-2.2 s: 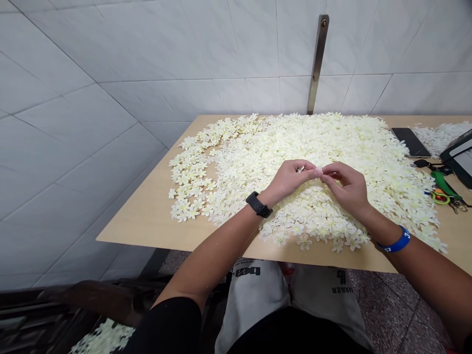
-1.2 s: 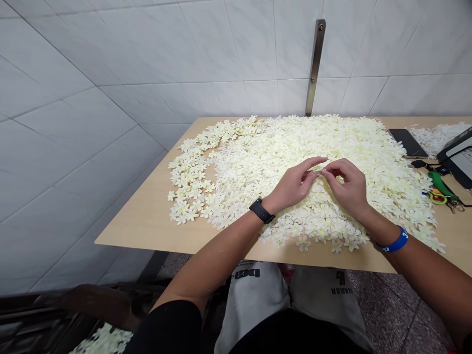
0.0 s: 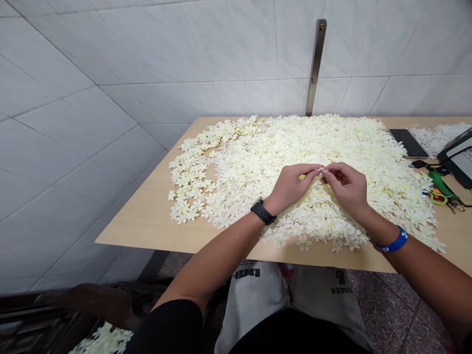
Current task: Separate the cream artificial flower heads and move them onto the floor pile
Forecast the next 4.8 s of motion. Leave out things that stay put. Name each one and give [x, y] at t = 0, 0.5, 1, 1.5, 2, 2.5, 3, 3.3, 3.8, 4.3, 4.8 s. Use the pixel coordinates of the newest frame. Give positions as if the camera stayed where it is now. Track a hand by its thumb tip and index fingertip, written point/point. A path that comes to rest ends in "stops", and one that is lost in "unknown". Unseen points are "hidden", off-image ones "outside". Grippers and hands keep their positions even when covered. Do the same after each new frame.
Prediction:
left hand: [320, 173]/[324, 168] [320, 172]/[317, 177] [316, 173]/[319, 177] [319, 172]/[314, 177] [328, 175]/[313, 180] [309, 166]/[309, 166] [315, 166]/[313, 160] [318, 172]/[321, 174] [318, 169]/[317, 174] [321, 173]/[316, 179] [315, 166]/[310, 168]
right hand: [324, 173]/[323, 173] [323, 173]/[323, 174] [319, 175]/[321, 174] [322, 173]/[323, 173] [322, 171]/[325, 171] [324, 168]/[330, 168] [324, 169]/[327, 168] [320, 175]/[323, 172] [324, 169]/[325, 171] [319, 176]/[322, 174] [327, 165]/[331, 163]

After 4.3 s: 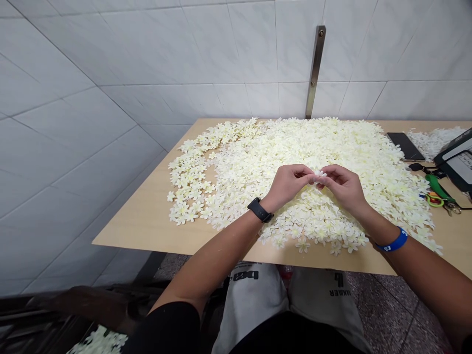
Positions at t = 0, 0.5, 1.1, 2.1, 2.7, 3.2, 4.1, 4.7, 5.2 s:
stack of cream flower heads: [320, 176] [328, 168] [326, 169] [330, 168] [321, 172] [334, 166] [333, 168] [330, 171] [312, 140]
left hand: [320, 175]/[315, 181] [314, 168]/[309, 170] [306, 164]/[307, 160] [313, 167]/[313, 168] [320, 170]/[320, 172] [253, 140]/[255, 139] [245, 153]/[242, 145] [333, 180]/[341, 165] [313, 147]/[316, 134]
right hand: [317, 178]/[320, 176] [326, 167]/[329, 166] [322, 171]/[326, 169] [331, 166]/[332, 167] [324, 175]/[324, 176] [336, 168]/[334, 166] [338, 166]/[333, 167] [331, 166]/[324, 173] [315, 130]/[309, 142]

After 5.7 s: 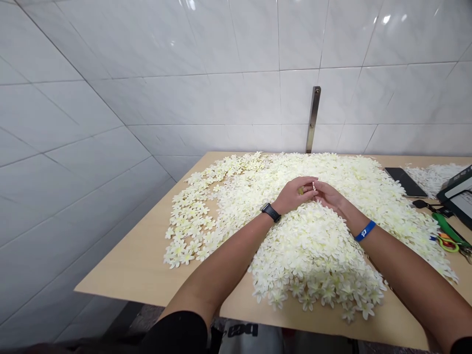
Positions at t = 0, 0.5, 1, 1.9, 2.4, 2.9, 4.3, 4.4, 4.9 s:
stack of cream flower heads: [314, 187] hidden hidden hidden hidden hidden [318, 169] [312, 172] [304, 176]
left hand: [315, 191]/[317, 179] [315, 190]/[321, 176] [307, 177]/[320, 167] [317, 171]/[341, 153] [318, 173]/[334, 158] [326, 177]/[324, 173] [319, 165]/[302, 181] [320, 166]/[303, 181] [304, 170]/[294, 183]
right hand: [312, 181]/[306, 187] [313, 182]/[311, 188] [309, 170]/[305, 183] [313, 170]/[309, 174] [313, 167]/[311, 175] [316, 173]/[314, 184] [314, 169]/[326, 184] [314, 170]/[324, 185] [303, 175]/[307, 186]

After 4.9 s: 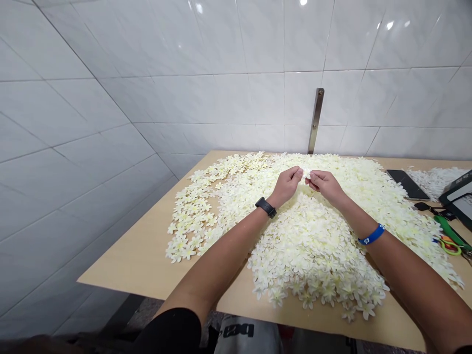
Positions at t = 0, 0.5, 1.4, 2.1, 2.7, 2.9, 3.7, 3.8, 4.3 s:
left hand: [306, 169]/[296, 182] [302, 181]/[306, 179] [299, 179]/[301, 174] [300, 176]/[299, 182] [303, 181]/[306, 182] stops
right hand: [306, 174]/[309, 186] [306, 181]/[308, 185] [306, 181]/[312, 182] [305, 183]/[312, 183] [304, 185]/[311, 184] [305, 183]/[311, 184] stops

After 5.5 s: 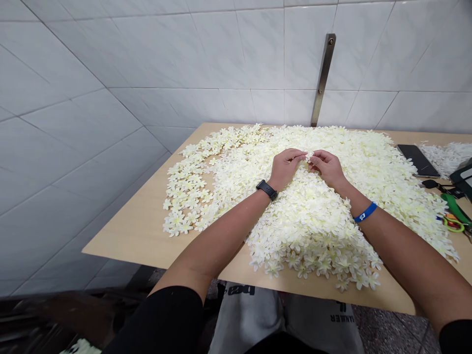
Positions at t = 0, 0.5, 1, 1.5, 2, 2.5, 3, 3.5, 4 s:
left hand: [304, 156]/[308, 156] [305, 156]/[307, 158] [306, 153]/[305, 154] [306, 157]/[309, 156] [297, 151]/[298, 157] [303, 154]/[304, 152] [303, 155]/[305, 158] [301, 152]/[300, 157] [299, 152]/[300, 155]

